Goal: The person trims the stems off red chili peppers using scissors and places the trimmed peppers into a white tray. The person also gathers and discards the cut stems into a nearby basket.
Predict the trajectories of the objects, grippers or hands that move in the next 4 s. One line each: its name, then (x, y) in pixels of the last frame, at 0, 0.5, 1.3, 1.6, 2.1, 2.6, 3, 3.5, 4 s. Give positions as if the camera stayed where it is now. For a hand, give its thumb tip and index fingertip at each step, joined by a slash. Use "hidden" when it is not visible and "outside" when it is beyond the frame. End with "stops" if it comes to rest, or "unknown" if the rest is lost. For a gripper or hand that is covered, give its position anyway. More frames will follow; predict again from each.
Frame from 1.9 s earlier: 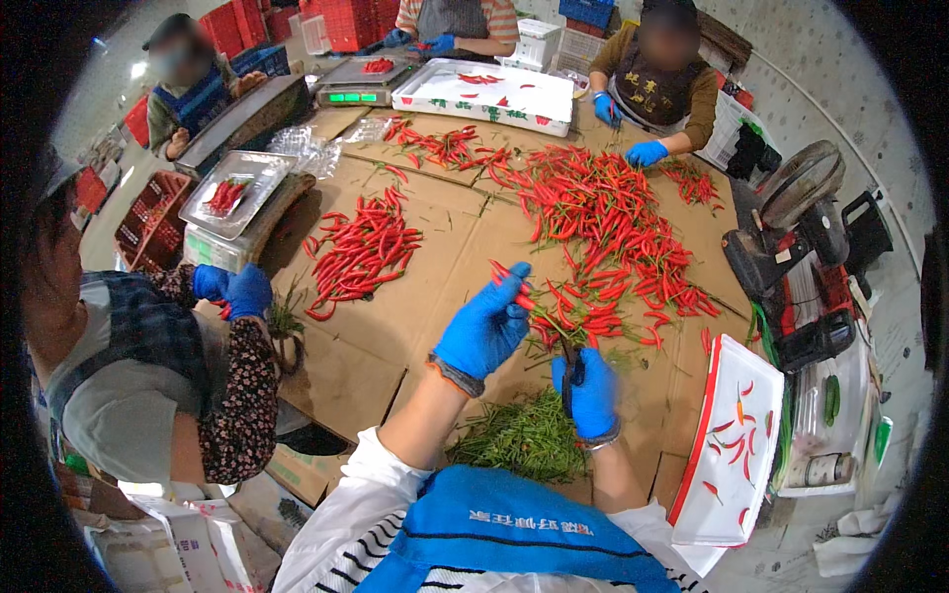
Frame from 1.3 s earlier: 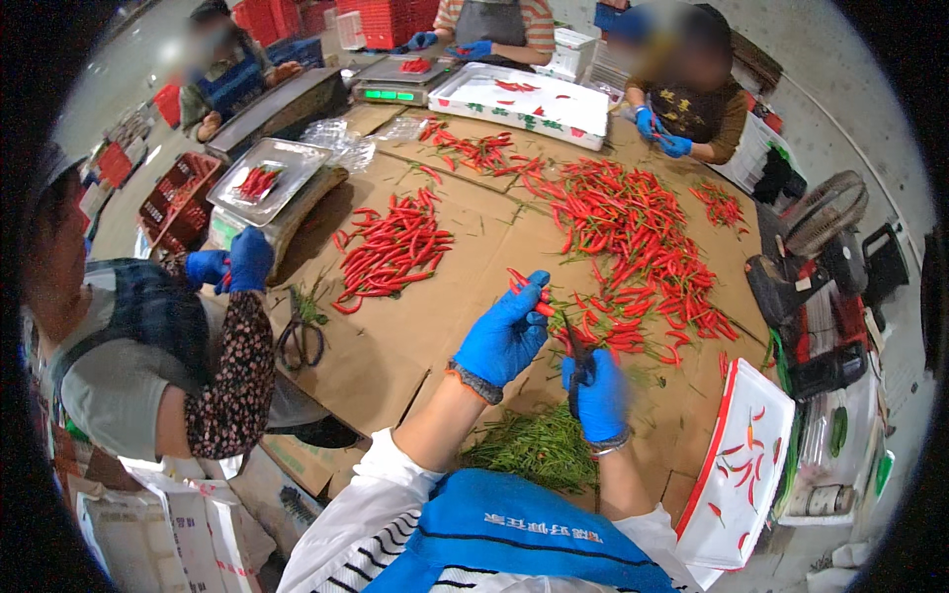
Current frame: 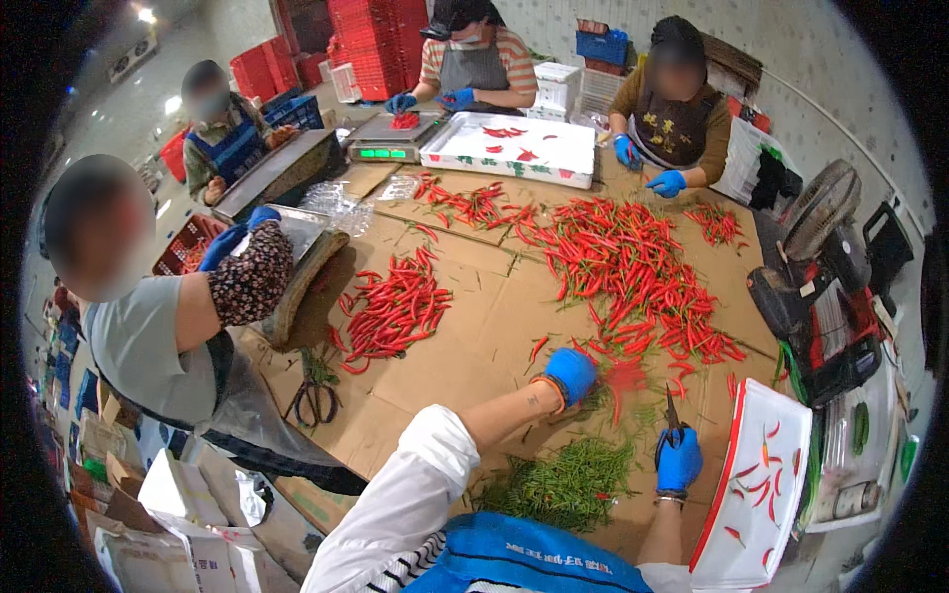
black scissors: (673, 421) (684, 423) (607, 410) (639, 389) (709, 451) (745, 463) (702, 449) (682, 447) (638, 409)
red chili pepper: hidden hidden (561, 355) (585, 390) (672, 439) hidden hidden hidden hidden
bunch of red chili peppers: hidden hidden hidden hidden (614, 413) (633, 380) (610, 328) (602, 341) (593, 357)
left hand: (572, 383)/(569, 381) (574, 354)/(586, 350) (564, 352)/(566, 353) (592, 393)/(595, 392) (607, 413)/(615, 405) (612, 395)/(622, 391) (600, 336)/(610, 321) (564, 339)/(567, 330) (597, 372)/(592, 356)
right hand: (670, 431)/(680, 429) (671, 433)/(682, 428) (589, 411)/(607, 413) (608, 404)/(602, 404) (704, 456)/(690, 462) (735, 472)/(741, 468) (691, 457)/(702, 452) (668, 457)/(681, 455) (615, 418)/(642, 407)

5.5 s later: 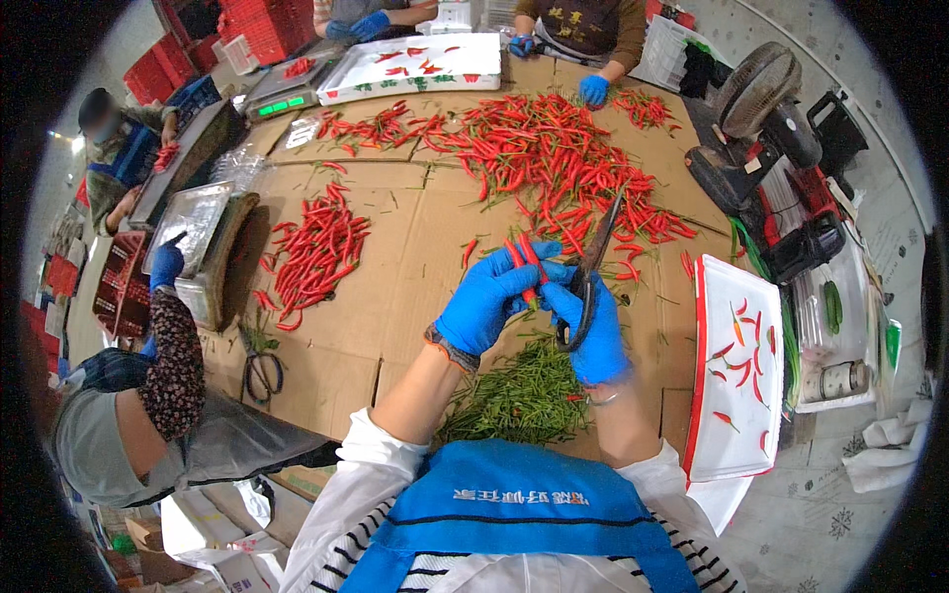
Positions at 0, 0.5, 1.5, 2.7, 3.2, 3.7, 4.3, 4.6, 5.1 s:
black scissors: (584, 276) (623, 295) (637, 336) (639, 325) (635, 323) (633, 324) (601, 305) stops
bunch of red chili peppers: (526, 264) (537, 279) (555, 185) hidden hidden hidden hidden hidden hidden
bunch of red chili peppers: hidden hidden hidden hidden (504, 270) (544, 248) (563, 263) (561, 269) (556, 274)
left hand: (535, 267)/(551, 247) (540, 277)/(548, 270) (572, 197)/(568, 194) (495, 262)/(500, 251) (498, 273)/(499, 264) (540, 256)/(534, 247) (560, 270)/(562, 263) (560, 282)/(558, 266) (551, 287)/(551, 269)
right hand: (550, 289)/(555, 281) (584, 309)/(595, 302) (619, 343)/(636, 340) (630, 336)/(645, 332) (629, 335)/(641, 332) (628, 333)/(640, 333) (580, 320)/(605, 309) stops

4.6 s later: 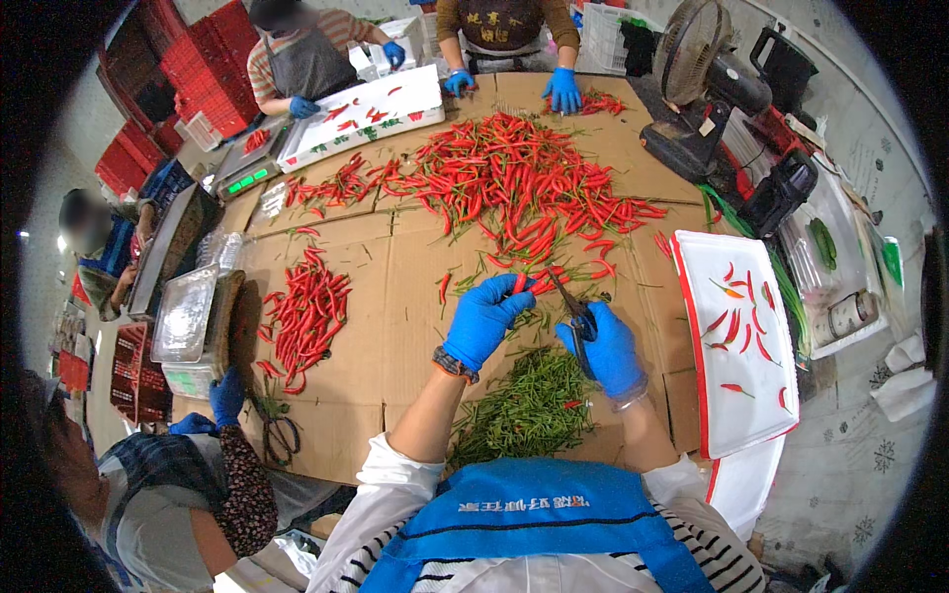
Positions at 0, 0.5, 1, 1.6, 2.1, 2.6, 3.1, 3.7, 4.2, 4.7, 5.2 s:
black scissors: (575, 310) (569, 310) (625, 320) (625, 320) (623, 318) (581, 308) (579, 312) (569, 316) (610, 265) (594, 274) (584, 302)
bunch of red chili peppers: hidden hidden hidden (538, 276) (544, 255) (526, 276) (530, 283) (526, 292) (509, 292) (526, 288) (486, 278)
left hand: (529, 297)/(525, 282) (522, 304)/(518, 287) (414, 276)/(407, 261) (526, 283)/(520, 276) (547, 264)/(539, 264) (537, 284)/(541, 279) (541, 291)/(540, 288) (539, 304)/(532, 289) (521, 300)/(530, 294) (541, 302)/(544, 283) (502, 269)/(516, 271)
right hand: (559, 331)/(582, 315) (559, 328)/(580, 318) (623, 329)/(637, 326) (620, 329)/(634, 327) (618, 329)/(632, 323) (567, 330)/(589, 313) (570, 329)/(590, 313) (557, 336)/(581, 325) (605, 280)/(617, 275) (576, 300)/(579, 300) (565, 323)/(580, 313)

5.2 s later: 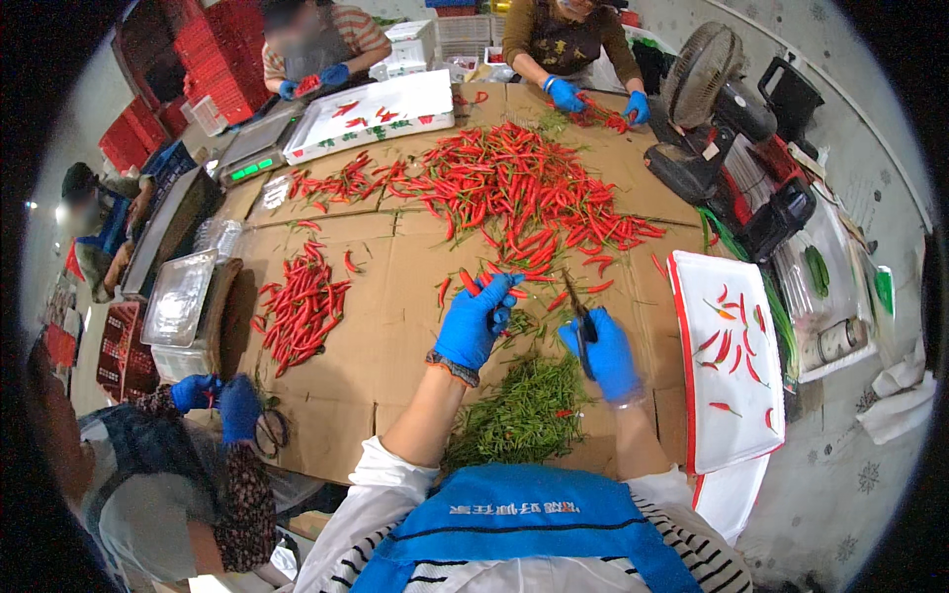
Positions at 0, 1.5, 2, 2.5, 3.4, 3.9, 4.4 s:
black scissors: (580, 314) (598, 286) (560, 299) (542, 305) (544, 195) (525, 257) (519, 289)
bunch of red chili peppers: (486, 285) (511, 311) (484, 296) (479, 300) (433, 298) (465, 271) (424, 274)
left hand: (503, 277)/(516, 279) (534, 316)/(539, 306) (500, 298)/(504, 291) (492, 302)/(495, 296) (450, 301)/(460, 293) (480, 278)/(488, 265) (431, 271)/(440, 266)
right hand: (560, 334)/(575, 325) (581, 292)/(586, 289) (539, 317)/(553, 307) (532, 323)/(548, 317) (536, 208)/(544, 207) (512, 277)/(510, 284) (500, 319)/(529, 302)

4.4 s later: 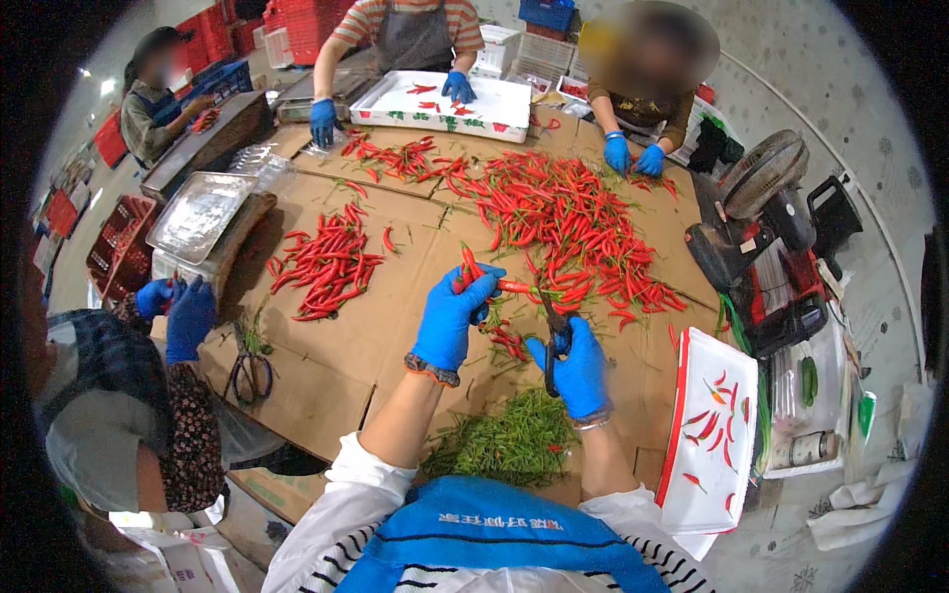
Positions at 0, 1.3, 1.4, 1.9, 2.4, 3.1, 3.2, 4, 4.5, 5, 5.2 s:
black scissors: (555, 320) (586, 305) (585, 306) (552, 326) (525, 257) (578, 308) (571, 333) (572, 287) (577, 271) (557, 306) (544, 308)
bunch of red chili peppers: hidden (546, 311) (540, 309) (519, 302) (437, 288) (509, 289) (497, 283) (471, 293) (484, 309) (498, 292) (492, 290)
left hand: (488, 277)/(494, 275) (545, 294)/(557, 290) (541, 292)/(552, 287) (520, 310)/(514, 293) (441, 284)/(450, 278) (509, 280)/(518, 280) (499, 273)/(510, 273) (460, 282)/(475, 276) (501, 297)/(512, 294) (510, 291)/(514, 288) (505, 297)/(502, 287)
right hand: (529, 343)/(559, 335) (557, 319)/(554, 319) (556, 322)/(554, 321) (532, 343)/(555, 332) (530, 270)/(540, 262) (554, 316)/(552, 317) (547, 339)/(558, 335) (568, 297)/(577, 290) (566, 283)/(572, 276) (535, 326)/(557, 317) (528, 333)/(555, 313)

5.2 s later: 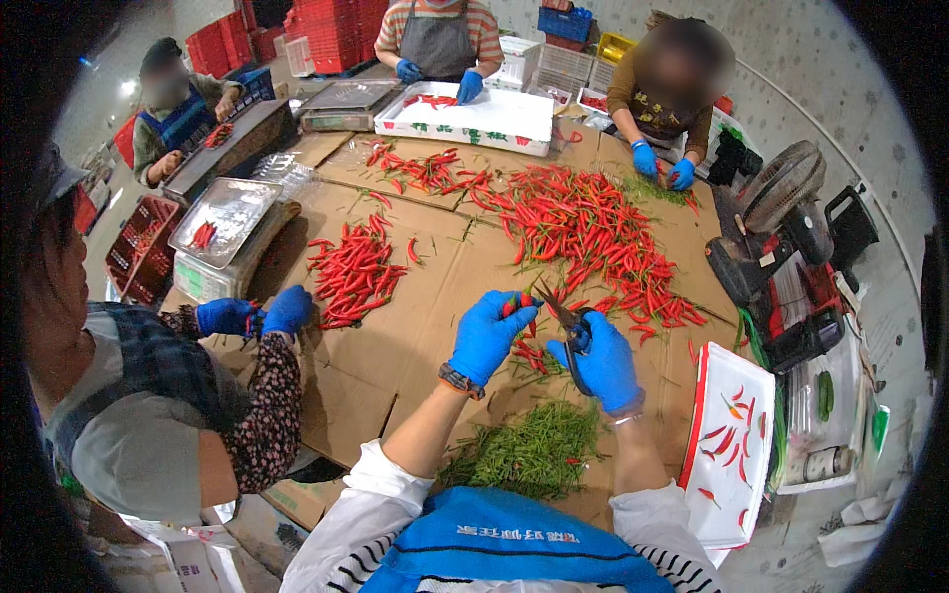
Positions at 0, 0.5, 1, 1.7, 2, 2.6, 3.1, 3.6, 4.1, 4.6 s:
black scissors: (568, 323) (585, 338) (626, 356) stops
bunch of red chili peppers: (517, 304) (428, 274) hidden hidden hidden hidden hidden hidden hidden hidden
bunch of small red chili peppers: hidden (527, 352) (535, 360) (525, 356) (529, 357) (531, 306) (535, 337) (516, 360) hidden hidden
clump of cut green stems: hidden (519, 322) (519, 322) (519, 322) (519, 322) (519, 322) (519, 322) (519, 322) (519, 322) (523, 350)
left hand: (531, 311)/(527, 301) (414, 269)/(424, 276) (526, 357)/(535, 344) (518, 353)/(521, 345) (523, 360)/(524, 353) (526, 301)/(540, 286) (531, 331)/(541, 323) (514, 355)/(516, 352) (412, 315)/(407, 305) (521, 346)/(522, 321)
right hand: (552, 348)/(578, 329) (575, 347)/(588, 349) (618, 367)/(630, 365) stops

